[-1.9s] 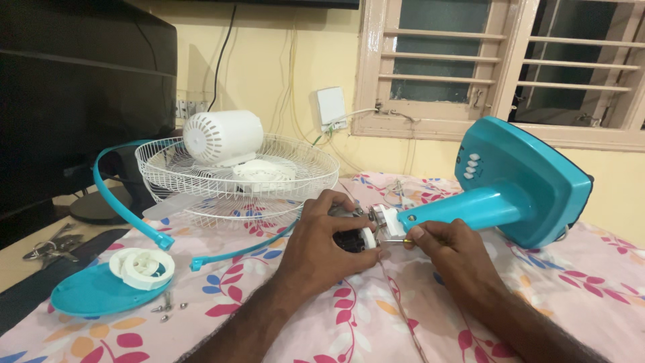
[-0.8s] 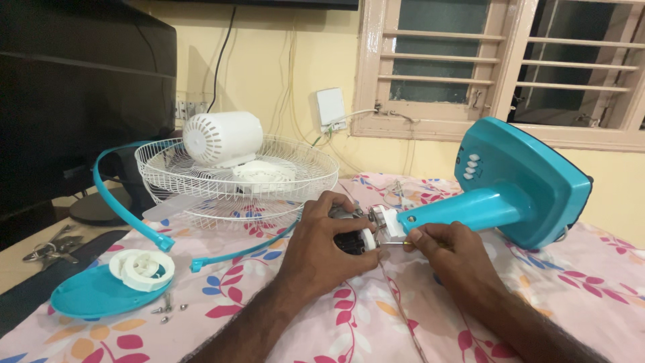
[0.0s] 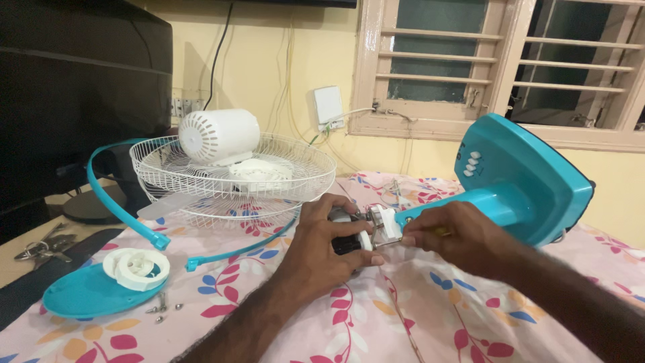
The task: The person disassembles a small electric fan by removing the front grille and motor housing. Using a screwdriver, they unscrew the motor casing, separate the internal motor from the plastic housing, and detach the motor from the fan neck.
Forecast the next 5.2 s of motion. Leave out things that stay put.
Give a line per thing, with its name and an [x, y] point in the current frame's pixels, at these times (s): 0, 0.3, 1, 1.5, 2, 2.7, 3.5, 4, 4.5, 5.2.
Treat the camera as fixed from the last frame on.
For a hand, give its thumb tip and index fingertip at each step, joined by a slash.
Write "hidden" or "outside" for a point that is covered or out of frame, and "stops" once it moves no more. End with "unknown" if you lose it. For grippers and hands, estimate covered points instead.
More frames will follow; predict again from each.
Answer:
left hand: [379, 268]/[369, 233] [380, 265]/[368, 231] [380, 263]/[368, 228] [381, 263]/[368, 228] [379, 263]/[368, 229] [381, 264]/[369, 230] [381, 263]/[368, 229] [380, 263]/[368, 228] [373, 255]/[368, 226] [375, 256]/[369, 227]
right hand: [403, 241]/[402, 236] [407, 249]/[407, 235] [411, 250]/[412, 236] [409, 246]/[416, 255] [414, 248]/[411, 235] [411, 238]/[417, 244] [406, 233]/[416, 242] [408, 245]/[408, 231] stops

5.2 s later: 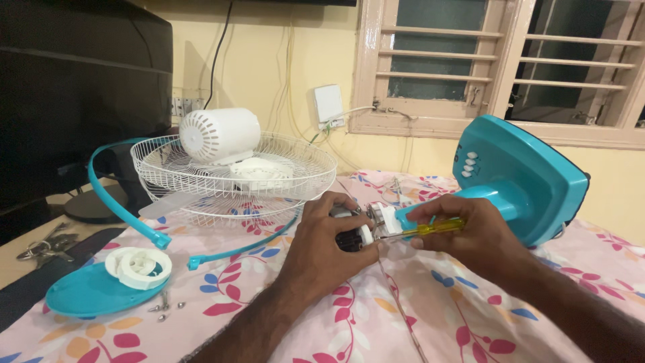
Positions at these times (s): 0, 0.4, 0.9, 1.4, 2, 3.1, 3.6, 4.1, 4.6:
yellow-handled screwdriver: [421, 231] [416, 233] [421, 232] [424, 236] [428, 248] [433, 235] [424, 240] [403, 244] [402, 245]
left hand: [376, 254]/[370, 225] [376, 254]/[371, 224] [378, 254]/[370, 224] [375, 252]/[370, 224] [378, 251]/[370, 223] [375, 257]/[369, 223] [370, 260]/[370, 223] [349, 252]/[364, 221] [346, 247]/[351, 207]
right hand: [412, 244]/[414, 227] [415, 229]/[416, 230] [417, 243]/[412, 224] [418, 248]/[421, 235] [413, 255]/[416, 242] [385, 239]/[381, 248] [383, 248]/[379, 247] [380, 270]/[376, 266] [376, 261]/[373, 261]

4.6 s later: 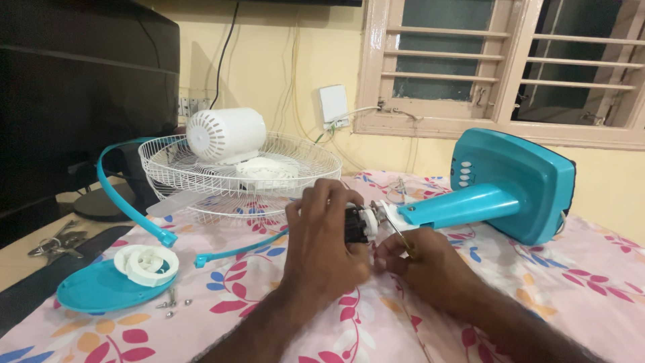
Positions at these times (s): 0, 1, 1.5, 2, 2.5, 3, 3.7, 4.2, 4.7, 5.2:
yellow-handled screwdriver: [407, 246] [448, 236] [450, 240] [450, 241] [451, 238] [449, 239] [445, 241] [448, 243] [440, 247] [431, 251]
small wide-head screw: hidden hidden hidden [392, 233] [391, 233] hidden hidden [388, 235] [376, 244] [360, 248]
left hand: [351, 247]/[357, 208] [396, 244]/[382, 251] [386, 244]/[383, 240] [391, 238]/[388, 235] [383, 237]/[382, 234] [383, 234]/[383, 231] [397, 239]/[382, 237] [386, 237]/[384, 227] [369, 244]/[375, 232] [352, 248]/[354, 239]
right hand: [381, 262]/[378, 262] [401, 242]/[395, 241] [403, 244]/[393, 238] [404, 241]/[396, 234] [405, 240]/[393, 235] [402, 235]/[388, 237] [401, 238]/[393, 236] [400, 240]/[392, 239] [393, 255]/[381, 246] [383, 270]/[369, 249]

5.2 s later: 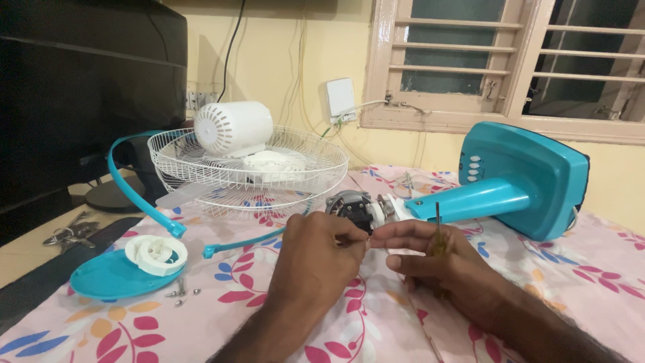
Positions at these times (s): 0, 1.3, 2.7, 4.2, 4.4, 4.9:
yellow-handled screwdriver: [438, 243] [434, 243] [420, 228] [424, 187] [432, 181] [482, 249]
metal fan motor with black gearbox: [352, 212] [352, 212] [366, 222] [367, 225] [366, 224] [363, 221]
small wide-head screw: [368, 239] [206, 277] stops
left hand: [360, 239]/[362, 231] [206, 257]/[195, 244] [384, 241]/[380, 207] [376, 258]/[385, 221] [377, 262]/[384, 219] [377, 259]/[349, 207]
right hand: [391, 261]/[377, 240] [388, 262]/[379, 252] [393, 225]/[384, 215] [396, 191]/[389, 172] [406, 183]/[399, 171] [468, 201]/[475, 213]

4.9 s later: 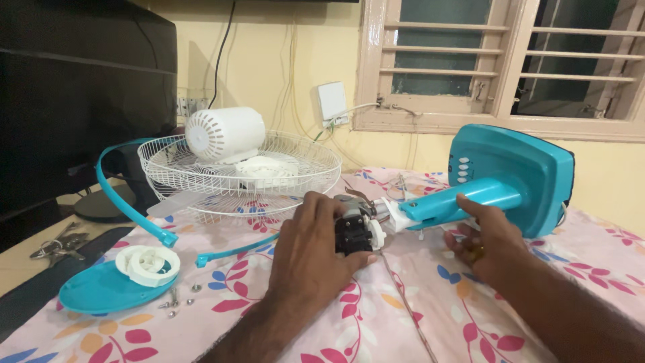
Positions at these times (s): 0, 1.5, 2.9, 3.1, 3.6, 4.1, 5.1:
yellow-handled screwdriver: [477, 250] [475, 250] [471, 228] [461, 234] [455, 231] stops
teal fan base and neck: [501, 192] [541, 176] [529, 167] [508, 167] [501, 166] [515, 175] [490, 166]
metal fan motor with black gearbox: [354, 226] [346, 224] [330, 208] [328, 234] [326, 237] [327, 236] [338, 236]
left hand: [371, 263]/[342, 211] [346, 262]/[336, 202] [320, 149]/[316, 161] [329, 182]/[316, 191] [327, 187]/[315, 195] [330, 188]/[314, 192] [394, 230]/[368, 190]
right hand: [461, 202]/[468, 214] [462, 189]/[459, 202] [456, 157]/[456, 180] [442, 163]/[445, 185] [431, 164]/[441, 187] [424, 167]/[434, 188] [434, 166]/[434, 196]

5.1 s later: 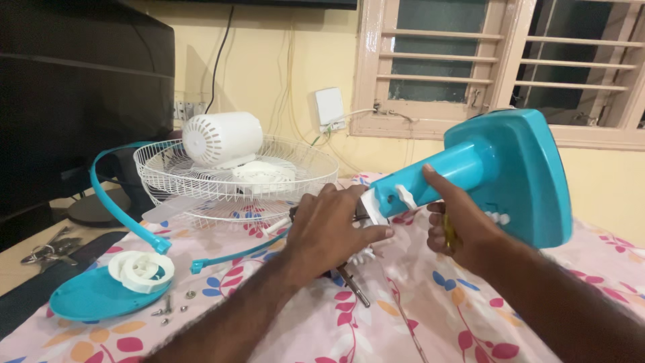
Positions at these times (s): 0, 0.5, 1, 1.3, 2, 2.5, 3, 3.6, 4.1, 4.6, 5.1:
yellow-handled screwdriver: [448, 232] [411, 214] [407, 210] [409, 206] [408, 208] [403, 205] [411, 212] [423, 210] [418, 208] stops
teal fan base and neck: [484, 173] [448, 163] [460, 165] [466, 168] [466, 168] [466, 167] [468, 170] [461, 167] stops
metal fan motor with black gearbox: [333, 242] [328, 255] [325, 256] [327, 257] [327, 257] [326, 254] [328, 256] [325, 257] stops
left hand: [389, 236]/[363, 197] [383, 220]/[351, 206] [379, 231]/[353, 178] [379, 235]/[358, 181] [380, 234]/[357, 181] [380, 235]/[361, 179] [382, 243]/[373, 202] [382, 232]/[360, 185] [380, 231]/[361, 186] [378, 236]/[366, 196] [376, 233]/[365, 198]
right hand: [428, 172]/[428, 202] [419, 223]/[413, 218] [412, 203]/[410, 229] [414, 198]/[412, 222] [414, 205]/[414, 214] [406, 207]/[405, 222] [416, 223]/[418, 224] [422, 208]/[429, 205] [416, 213]/[414, 206] [414, 206]/[419, 192] [416, 200]/[420, 210]

